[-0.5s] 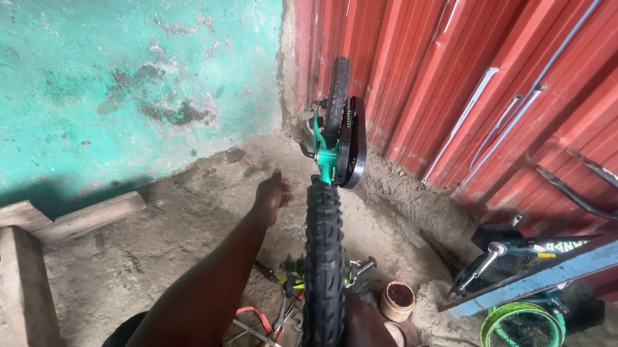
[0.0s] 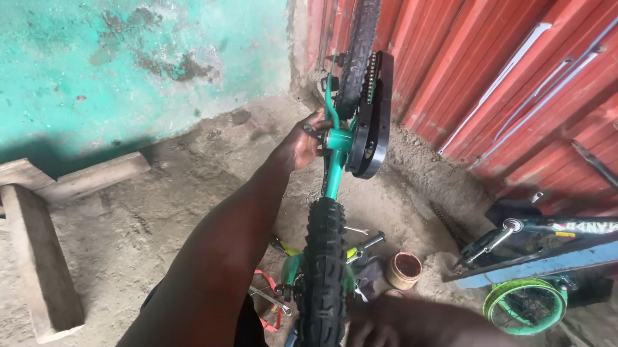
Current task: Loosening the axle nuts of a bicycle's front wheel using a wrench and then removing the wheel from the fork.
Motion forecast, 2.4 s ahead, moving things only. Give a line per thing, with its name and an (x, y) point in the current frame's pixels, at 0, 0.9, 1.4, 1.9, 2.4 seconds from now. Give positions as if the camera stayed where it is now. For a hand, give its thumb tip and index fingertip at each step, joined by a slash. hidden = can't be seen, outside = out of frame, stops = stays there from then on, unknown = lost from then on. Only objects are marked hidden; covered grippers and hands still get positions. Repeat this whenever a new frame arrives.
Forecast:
small teal children's bicycle: (333, 181) (336, 190) (309, 177) (318, 175) (336, 159)
left hand: (319, 109)/(340, 126) (332, 121)/(341, 128) (282, 108)/(285, 104) (255, 110)/(262, 111) (260, 106)/(268, 111)

